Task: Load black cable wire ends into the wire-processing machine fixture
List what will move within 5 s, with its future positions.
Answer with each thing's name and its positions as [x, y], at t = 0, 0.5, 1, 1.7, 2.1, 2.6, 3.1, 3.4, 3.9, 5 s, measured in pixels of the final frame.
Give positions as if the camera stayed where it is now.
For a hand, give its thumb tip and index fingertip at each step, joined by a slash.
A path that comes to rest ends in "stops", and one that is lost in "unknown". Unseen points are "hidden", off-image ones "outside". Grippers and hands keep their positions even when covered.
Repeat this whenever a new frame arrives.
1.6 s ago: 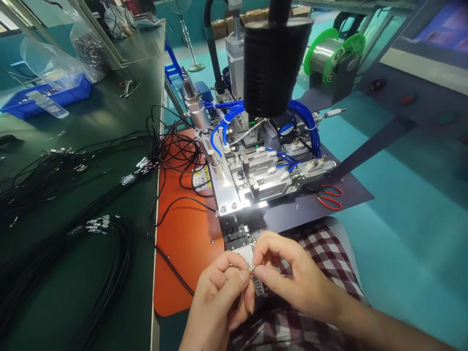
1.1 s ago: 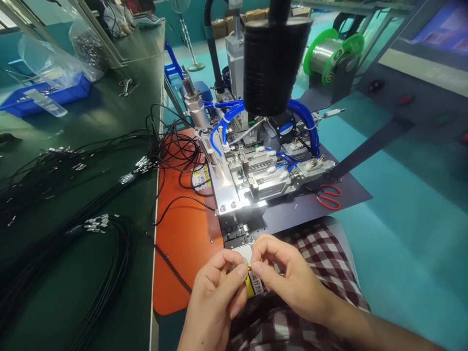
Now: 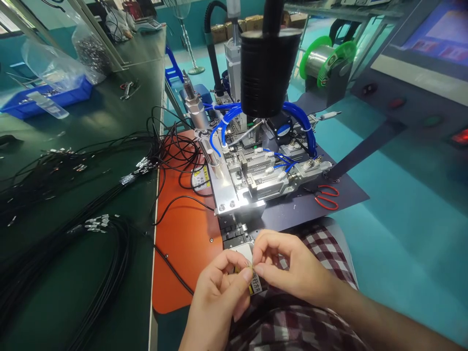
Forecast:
black cable with stripped wire ends: [252, 268] [250, 264] [252, 266] [250, 265] [249, 266] [252, 268] [253, 269] [252, 269] [254, 268] [262, 283]
left hand: [254, 263]/[248, 271] [251, 261]/[245, 269] [253, 261]/[247, 269] [251, 260]/[246, 269] [250, 263]/[244, 276] [254, 268]/[246, 278] [254, 268]/[250, 272] [256, 271]/[250, 271] [258, 267]/[252, 269] [264, 287]/[262, 288]
right hand: [258, 265]/[259, 270] [261, 261]/[262, 267] [255, 265]/[258, 268] [253, 265]/[256, 268] [250, 265]/[254, 270] [258, 261]/[258, 267] [259, 265]/[256, 263] [257, 265]/[258, 268] [265, 263]/[262, 272] [273, 275]/[276, 286]

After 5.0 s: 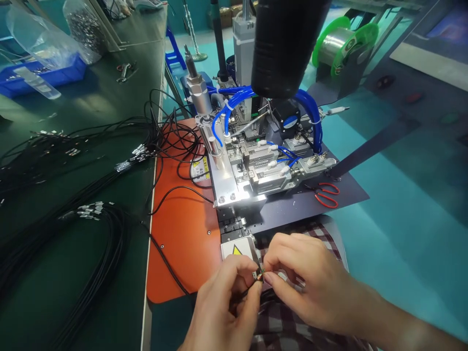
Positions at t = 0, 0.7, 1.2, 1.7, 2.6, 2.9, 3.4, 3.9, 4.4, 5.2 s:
black cable with stripped wire ends: [260, 277] [257, 276] [258, 269] [257, 268] [254, 271] [253, 268] [253, 262] [255, 268] [255, 266] [250, 262]
left hand: [261, 282]/[260, 283] [256, 279]/[254, 277] [260, 272]/[255, 272] [262, 271]/[255, 274] [254, 273]/[257, 277] [255, 270]/[253, 274] [257, 265]/[248, 267] [262, 269]/[252, 272] [259, 264]/[254, 269] [255, 260]/[249, 271]
right hand: [271, 270]/[274, 281] [272, 276]/[264, 278] [271, 272]/[268, 281] [267, 258]/[269, 266] [269, 267]/[270, 283] [264, 272]/[263, 282] [265, 265]/[264, 270] [267, 267]/[267, 276] [263, 264]/[260, 271] [259, 265]/[258, 268]

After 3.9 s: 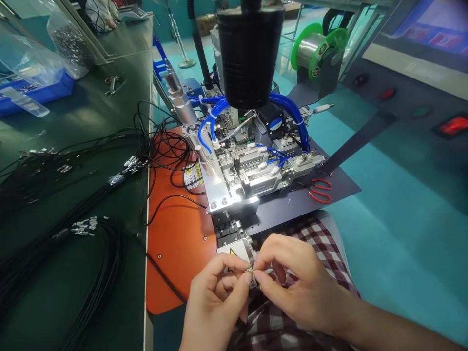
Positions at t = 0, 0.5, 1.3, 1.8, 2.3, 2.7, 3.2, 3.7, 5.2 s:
left hand: [257, 271]/[248, 275] [253, 267]/[250, 272] [249, 263]/[244, 275] [254, 275]/[249, 281] [256, 285]/[251, 284] [251, 273]/[248, 276] [249, 265]/[243, 273] [250, 263]/[243, 277] [250, 262]/[244, 278]
right hand: [261, 269]/[261, 278] [258, 266]/[255, 274] [255, 267]/[254, 271] [264, 272]/[263, 277] [263, 275]/[267, 280] [259, 273]/[262, 283] [248, 276]/[254, 279] [250, 271]/[256, 277] [256, 265]/[256, 270]

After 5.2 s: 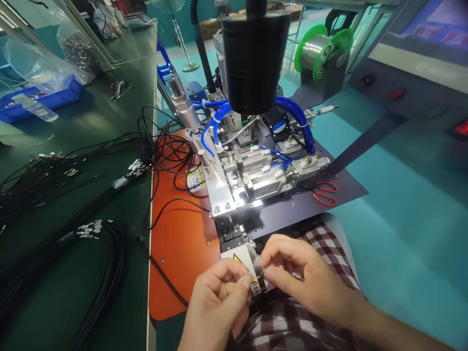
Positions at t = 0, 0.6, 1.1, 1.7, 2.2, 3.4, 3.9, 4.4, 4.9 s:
black cable with stripped wire ends: [253, 278] [250, 269] [250, 270] [253, 276] [250, 272] [250, 273] [253, 273] [249, 274] [252, 284]
left hand: [254, 268]/[248, 285] [248, 266]/[247, 278] [249, 264]/[248, 279] [260, 273]/[250, 275] [250, 266]/[249, 279] [250, 268]/[248, 283] [253, 269]/[250, 280] [249, 271]/[253, 266] [250, 277]/[250, 279]
right hand: [260, 272]/[261, 277] [265, 256]/[270, 271] [259, 268]/[263, 281] [258, 269]/[263, 283] [257, 267]/[262, 281] [253, 266]/[260, 281] [253, 268]/[259, 282] [251, 266]/[260, 282] [250, 272]/[260, 287]

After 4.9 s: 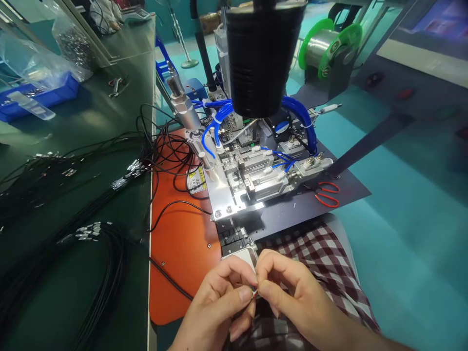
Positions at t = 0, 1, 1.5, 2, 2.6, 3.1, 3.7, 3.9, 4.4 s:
black cable with stripped wire ends: [255, 292] [256, 279] [256, 278] [255, 274] [254, 278] [241, 246] [240, 235] stops
right hand: [253, 279]/[263, 294] [263, 272]/[267, 287] [260, 274]/[264, 288] [257, 268]/[263, 285] [255, 270]/[262, 288] [240, 241]/[249, 251] [244, 227]/[251, 237] stops

